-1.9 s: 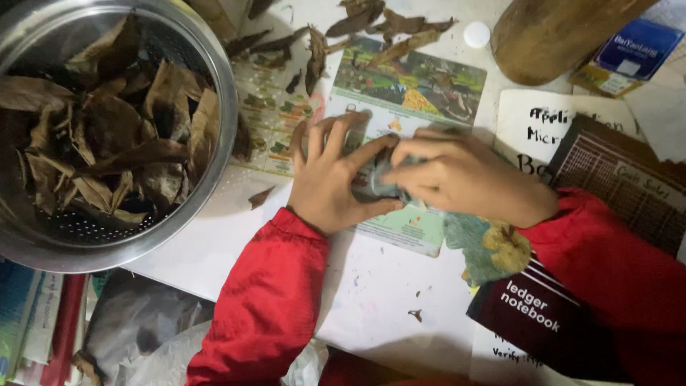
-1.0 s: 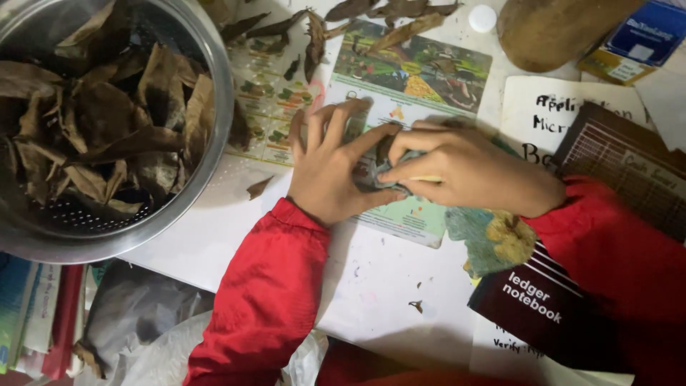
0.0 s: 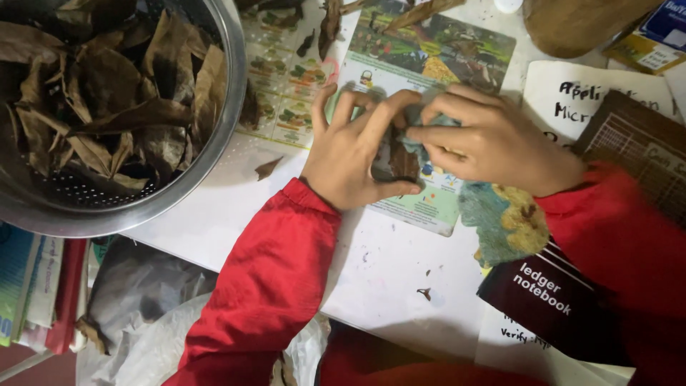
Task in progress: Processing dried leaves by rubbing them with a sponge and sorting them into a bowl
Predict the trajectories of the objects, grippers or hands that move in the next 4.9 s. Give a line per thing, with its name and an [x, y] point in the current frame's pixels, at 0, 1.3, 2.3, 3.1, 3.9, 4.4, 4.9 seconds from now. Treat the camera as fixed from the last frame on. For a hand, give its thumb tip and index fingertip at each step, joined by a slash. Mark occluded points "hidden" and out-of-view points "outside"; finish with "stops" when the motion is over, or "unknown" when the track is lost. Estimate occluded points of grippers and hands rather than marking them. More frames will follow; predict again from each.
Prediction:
blue-green cloth with yellow flowers: [482, 197] [478, 205] [496, 221] [501, 220] [487, 191] stops
small brown dried leaf: [402, 157] [402, 125] [323, 124] hidden hidden hidden hidden
long tan dried leaf: [422, 12] [422, 12] [422, 12] [422, 12] [408, 107] [405, 110] [402, 114]
left hand: [424, 198]/[411, 100] [415, 217]/[409, 99] [349, 123]/[346, 114] outside/[295, 18] [389, 122]/[386, 124] [395, 135]/[382, 129] [399, 127]/[380, 130]
right hand: [428, 133]/[408, 129] [419, 163]/[401, 154] [432, 210]/[421, 207] [430, 201]/[418, 206] [455, 98]/[448, 78] [427, 120]/[413, 114] [429, 128]/[412, 129]

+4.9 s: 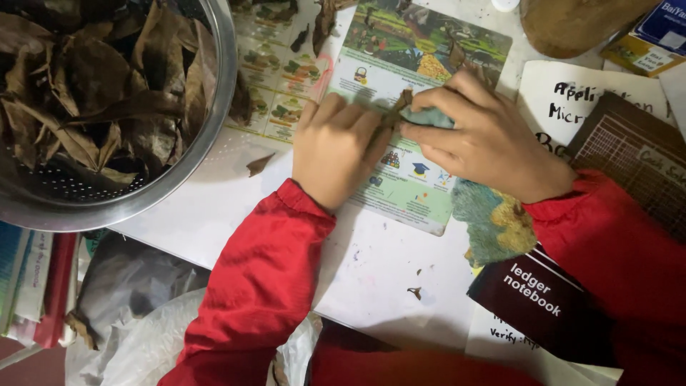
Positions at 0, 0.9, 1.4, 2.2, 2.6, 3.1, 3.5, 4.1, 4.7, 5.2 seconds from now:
blue-green cloth with yellow flowers: [478, 195] [480, 192] [480, 193] [474, 193] [475, 196] [476, 181] [468, 191] [484, 174] [486, 160] [490, 160]
long tan dried leaf: [394, 112] [393, 110] [391, 113] [394, 134] [405, 112] [398, 121] [402, 102] [406, 102] [414, 90] [418, 86]
left hand: [392, 125]/[372, 127] [386, 122]/[371, 129] [378, 125]/[376, 111] [405, 156]/[394, 108] [405, 154]/[395, 106] [408, 155]/[394, 100] [405, 154]/[393, 97] [413, 147]/[405, 118] [412, 126]/[394, 116] [409, 132]/[399, 118]
right hand: [422, 127]/[405, 127] [427, 126]/[409, 128] [421, 129]/[399, 122] [411, 136]/[400, 119] [401, 146]/[406, 144] [424, 106]/[410, 98] [421, 144]/[399, 133] [428, 98]/[415, 93] [448, 64]/[434, 55] [456, 56]/[436, 51]

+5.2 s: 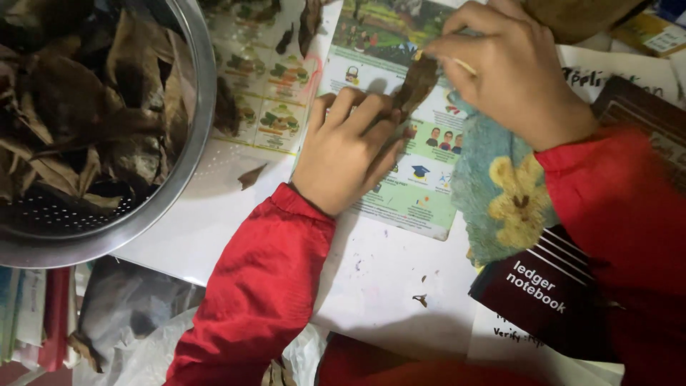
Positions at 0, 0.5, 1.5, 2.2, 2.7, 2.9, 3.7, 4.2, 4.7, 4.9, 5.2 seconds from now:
blue-green cloth with yellow flowers: [493, 161] [483, 170] [491, 186] [475, 193] [477, 184] [468, 193] [468, 196] [487, 164] [487, 164] [488, 168] [488, 171]
long tan dried leaf: [414, 88] [398, 105] [395, 138] [389, 141] [394, 147] [396, 169] [402, 176] [375, 155] [400, 126] [393, 78] [406, 112]
left hand: [406, 138]/[395, 122] [406, 132]/[394, 114] [398, 152]/[398, 93] [396, 168]/[390, 92] [398, 172]/[388, 90] [401, 173]/[390, 91] [400, 176]/[380, 79] [379, 184]/[403, 99] [357, 127]/[356, 119] [355, 96]/[348, 114] [379, 121]/[370, 128]
right hand: [453, 50]/[430, 46] [423, 80]/[401, 79] [433, 134]/[420, 133] [404, 152]/[393, 153] [407, 130]/[407, 127] [396, 155]/[387, 154] [389, 142]/[397, 151] [432, 42]/[425, 39] [426, 48]/[426, 43] [433, 45]/[432, 42] [434, 41]/[429, 40]

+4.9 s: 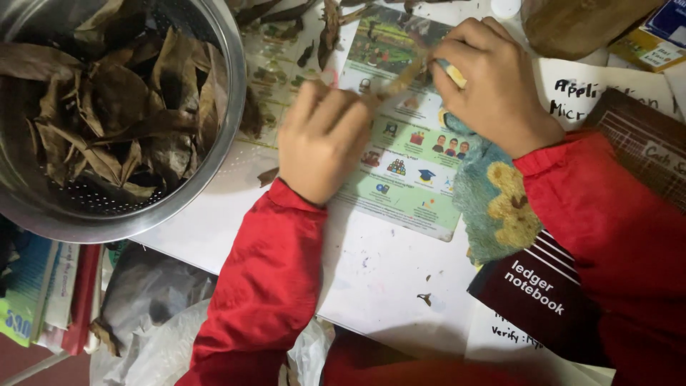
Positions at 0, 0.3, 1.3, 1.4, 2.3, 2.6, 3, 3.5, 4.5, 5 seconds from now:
blue-green cloth with yellow flowers: [488, 169] [488, 172] [480, 183] [479, 184] [495, 147] [478, 174] [480, 175] [478, 180] [474, 187] [488, 163]
long tan dried leaf: [399, 84] [411, 116] [377, 106] [379, 98] [396, 91] [387, 88] [396, 73] [388, 123] [392, 142] [393, 151]
left hand: [365, 99]/[358, 114] [387, 124]/[378, 130] [357, 104]/[352, 103] [355, 104]/[351, 102] [397, 147]/[383, 131] [398, 157]/[394, 125] [398, 169]/[391, 132] [396, 167]/[388, 144] [393, 157]/[374, 152] [380, 138]/[385, 128]
right hand: [437, 58]/[437, 55] [438, 54]/[433, 53] [400, 104]/[398, 107] [399, 108]/[389, 106] [447, 44]/[445, 23] [408, 103]/[394, 99] [401, 111]/[390, 101] [412, 119]/[393, 108] [404, 114]/[405, 122] [477, 48]/[474, 64]

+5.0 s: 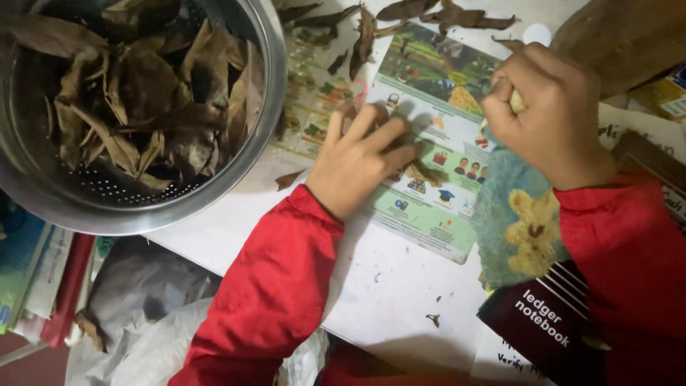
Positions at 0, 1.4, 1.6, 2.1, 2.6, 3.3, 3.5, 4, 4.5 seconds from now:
blue-green cloth with yellow flowers: [512, 193] [509, 210] [510, 211] [517, 212] [508, 217] stops
long tan dried leaf: [420, 172] [425, 154] [426, 153] [422, 158] [423, 172] [422, 188] [419, 174] [420, 167] [423, 178]
left hand: [408, 157]/[415, 148] [417, 142]/[421, 104] [418, 144]/[414, 103] [424, 146]/[409, 136] [423, 161]/[417, 139] [421, 188]/[420, 129] [419, 192]/[418, 128] [420, 191]/[421, 117] [420, 187]/[427, 117]
right hand: [514, 81]/[509, 96] [426, 145]/[436, 144] [427, 146]/[439, 147] [428, 153]/[432, 159] [426, 149]/[447, 141] [422, 171]/[415, 168] [422, 145]/[423, 142] [423, 138]/[425, 133] [434, 170]/[419, 168]

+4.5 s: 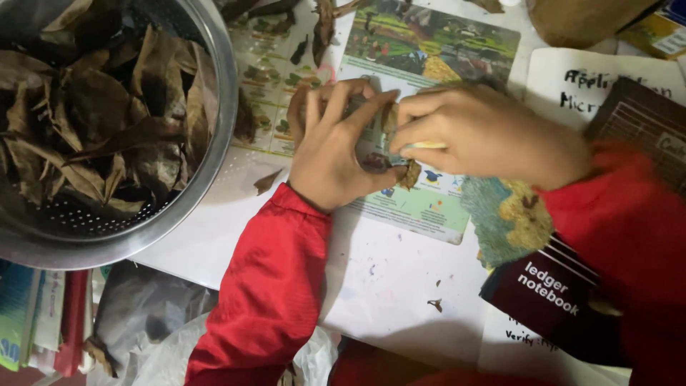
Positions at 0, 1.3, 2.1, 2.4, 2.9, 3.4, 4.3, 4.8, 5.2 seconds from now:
blue-green cloth with yellow flowers: [493, 193] [496, 179] [494, 178] [500, 176] [503, 180] [497, 177] [500, 181] [501, 182] [494, 186]
long tan dried leaf: [403, 161] [392, 164] [110, 152] stops
dark brown dried leaf: outside outside outside outside outside [391, 93] [399, 99] [392, 92] [410, 140]
left hand: [402, 171]/[397, 96] [395, 172]/[387, 141] [68, 160]/outside [315, 27]/[329, 24] outside [379, 106]/[377, 100] [387, 115]/[398, 93] [385, 104]/[385, 94] [418, 139]/[405, 103]
right hand: [414, 151]/[398, 151] [420, 110]/[418, 99] [417, 103]/[417, 96] [419, 103]/[422, 96] [427, 101]/[425, 95] [455, 59]/[459, 42] [424, 116]/[413, 115] [421, 110]/[404, 111] [418, 124]/[410, 121]

